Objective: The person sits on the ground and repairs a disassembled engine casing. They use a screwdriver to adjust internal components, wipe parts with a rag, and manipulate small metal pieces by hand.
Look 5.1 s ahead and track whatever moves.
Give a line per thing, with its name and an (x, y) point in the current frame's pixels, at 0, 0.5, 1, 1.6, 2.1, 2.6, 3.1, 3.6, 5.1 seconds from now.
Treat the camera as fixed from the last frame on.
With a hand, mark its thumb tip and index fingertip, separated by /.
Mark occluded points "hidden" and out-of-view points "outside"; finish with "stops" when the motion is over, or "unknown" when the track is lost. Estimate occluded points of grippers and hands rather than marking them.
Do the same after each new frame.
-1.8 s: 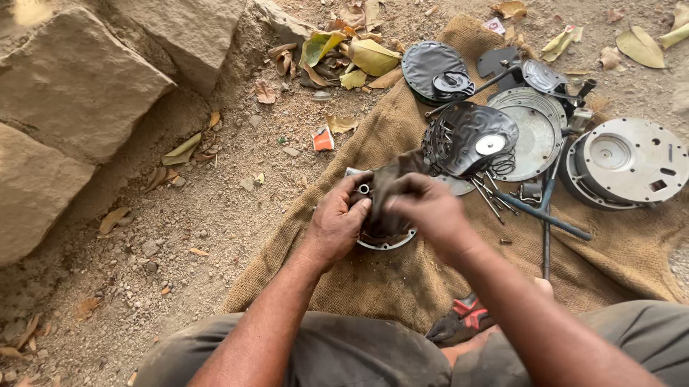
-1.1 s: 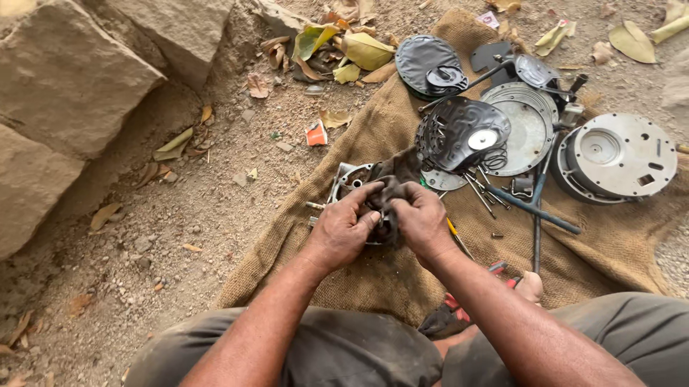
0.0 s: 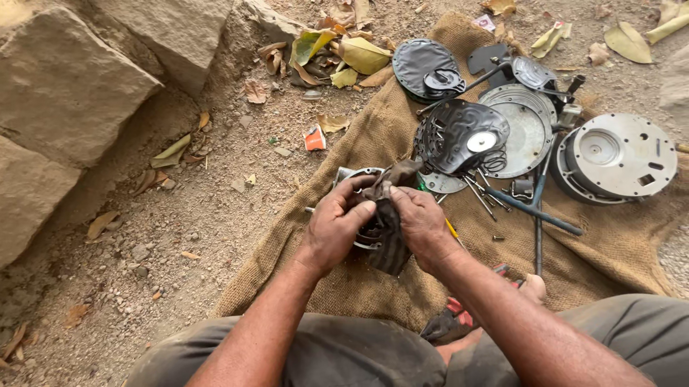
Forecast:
dark dirty rag: (392, 218) (407, 204) (403, 203) (386, 211) (392, 213) (382, 206) (393, 216) (392, 216) (373, 215)
small metal lever part: (367, 197) (380, 204) (375, 201) (368, 199) (374, 200) (359, 196) (367, 203) (362, 204) hidden
left hand: (371, 206)/(376, 182) (379, 219)/(370, 179) (374, 214)/(370, 176) (369, 211)/(371, 183) (377, 215)/(377, 191) (374, 220)/(370, 202) (386, 224)/(380, 214) (379, 214)/(371, 205) (362, 201)/(364, 197)
right hand: (390, 186)/(373, 194) (437, 166)/(416, 171) (429, 165)/(404, 169) (387, 193)/(381, 190) (402, 182)/(390, 176) (378, 205)/(375, 196) (396, 199)/(394, 192) (397, 193)/(386, 190) (374, 205)/(371, 194)

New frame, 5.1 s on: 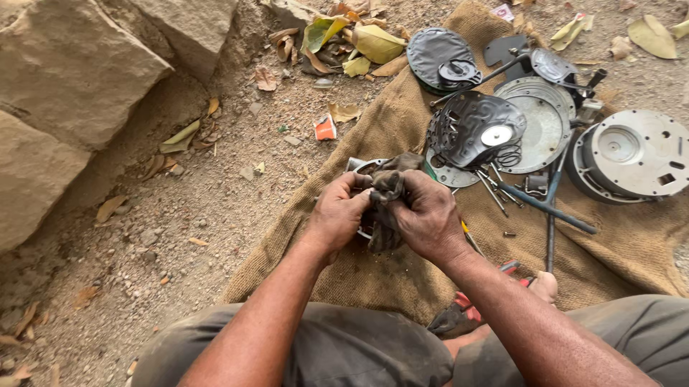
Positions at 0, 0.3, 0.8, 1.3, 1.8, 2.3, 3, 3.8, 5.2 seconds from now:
dark dirty rag: (388, 204) (401, 197) (383, 202) (386, 211) (385, 213) (385, 216) (374, 205) (377, 199) (397, 213)
left hand: (376, 191)/(378, 186) (370, 185)/(371, 181) (360, 174)/(355, 176) (369, 178)/(370, 181) (347, 161)/(351, 162) (366, 176)/(372, 173) (362, 186)/(372, 175) (363, 186)/(369, 173) (366, 179)/(375, 176)
right hand: (389, 194)/(386, 183) (423, 172)/(409, 163) (383, 198)/(378, 186) (381, 201)/(377, 195) (393, 191)/(384, 191) (397, 199)/(393, 194) (373, 222)/(375, 190) (378, 219)/(369, 197) (393, 198)/(393, 200)

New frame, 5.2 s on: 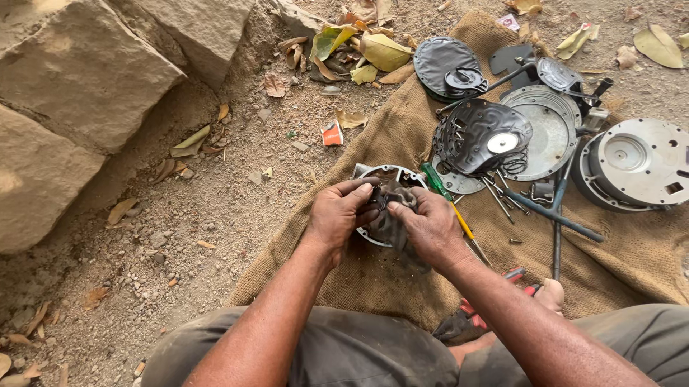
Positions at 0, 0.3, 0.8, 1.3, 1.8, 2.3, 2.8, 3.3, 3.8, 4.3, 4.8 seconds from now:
dark dirty rag: (398, 220) (406, 217) (408, 204) (392, 223) (401, 229) (399, 217) (402, 222) (411, 220) (362, 272) stops
green and yellow screwdriver: (455, 211) (455, 211) (455, 211) (455, 211) (455, 211) (455, 211) (455, 211) (455, 211) (455, 211) (454, 195) (448, 161)
small metal lever part: (376, 198) (372, 198) (373, 208) (374, 206) (375, 205) (376, 203) (380, 200) (385, 198) (352, 185) (357, 201) (356, 204)
left hand: (368, 187)/(376, 184) (359, 179)/(369, 185) (368, 181)/(384, 205) (376, 186)/(381, 227) (385, 189)/(392, 218) (373, 184)/(381, 195) (376, 180)/(384, 205) (376, 182)/(383, 201) (329, 158)/(355, 173) (350, 187)/(366, 199) (378, 210)/(370, 205)
right hand: (394, 205)/(394, 208) (422, 178)/(414, 187) (413, 188)/(406, 179) (383, 224)/(386, 211) (397, 202)/(407, 197) (417, 185)/(418, 195) (394, 209)/(388, 196) (421, 193)/(417, 187) (371, 240)/(369, 219) (455, 202)/(463, 194) (448, 162)/(437, 163)

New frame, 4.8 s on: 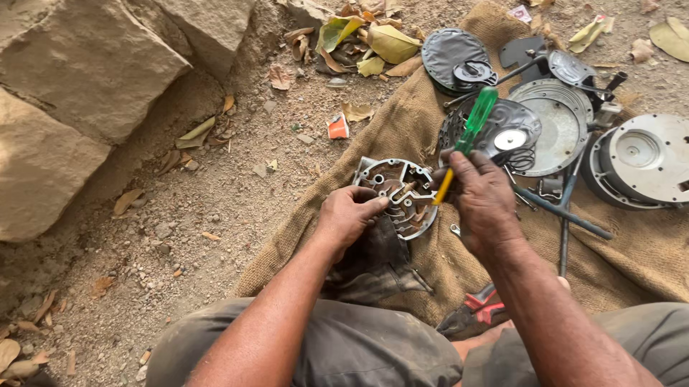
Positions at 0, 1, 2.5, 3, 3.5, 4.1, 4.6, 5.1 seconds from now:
green and yellow screwdriver: (459, 153) (427, 205) (407, 234) (430, 212) (430, 207) (427, 206) (425, 213) (429, 210)
small metal lever part: (361, 197) (359, 202) (363, 206) (365, 211) (368, 208) stops
left hand: (383, 203)/(375, 199) (362, 208)/(357, 205) (361, 214)/(357, 212) stops
right hand: (456, 156)/(445, 157) (395, 206)/(403, 201) (382, 222)/(391, 220) (394, 208)/(402, 210) stops

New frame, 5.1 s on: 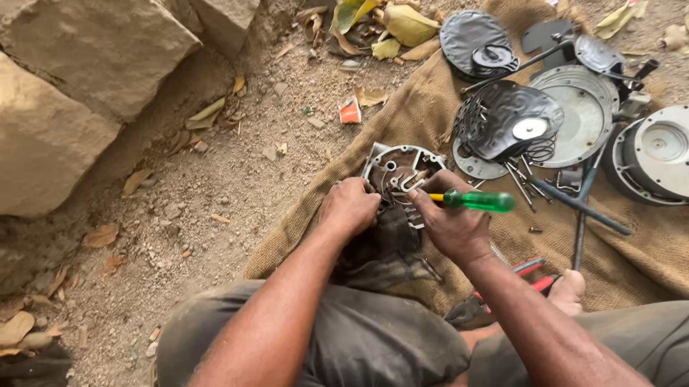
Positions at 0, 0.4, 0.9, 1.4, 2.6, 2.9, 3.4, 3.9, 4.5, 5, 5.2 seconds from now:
green and yellow screwdriver: (447, 198) (452, 191) (430, 213) (436, 208) (436, 203) (432, 207) (445, 194) (441, 193) (439, 196) (442, 197) (449, 193)

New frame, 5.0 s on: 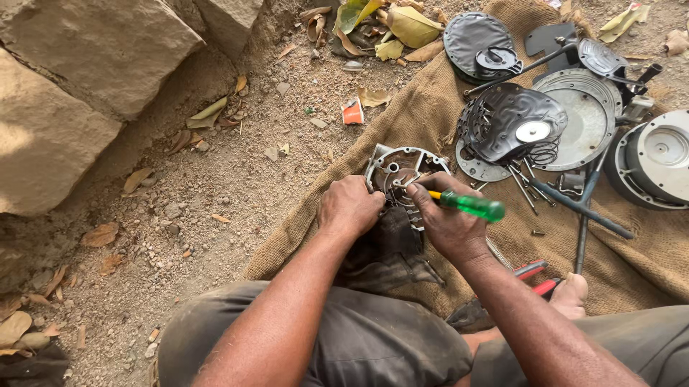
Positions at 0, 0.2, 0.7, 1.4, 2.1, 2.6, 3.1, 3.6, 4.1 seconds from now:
green and yellow screwdriver: (444, 198) (450, 194) (453, 196) (444, 200) (434, 217) (441, 208) (452, 199) (455, 195) (378, 236)
small metal lever part: (388, 196) (387, 195) (388, 196) (389, 195) (386, 194) (380, 200) (380, 199) (373, 178) (369, 162)
left hand: (377, 198)/(367, 196) (377, 197)/(366, 196) (378, 199)/(367, 200) (378, 197)/(368, 199) (384, 192)/(370, 199) (379, 201)/(366, 208) (378, 200)/(365, 205) (376, 178)/(367, 179) (365, 164)/(362, 165)
right hand: (410, 186)/(417, 188) (415, 183)/(419, 189) (414, 182)/(417, 185) (407, 189)/(415, 193) (410, 200)/(418, 197) (416, 200)/(425, 200) (419, 194)/(423, 198) (421, 196)/(419, 199) (368, 249)/(362, 265)

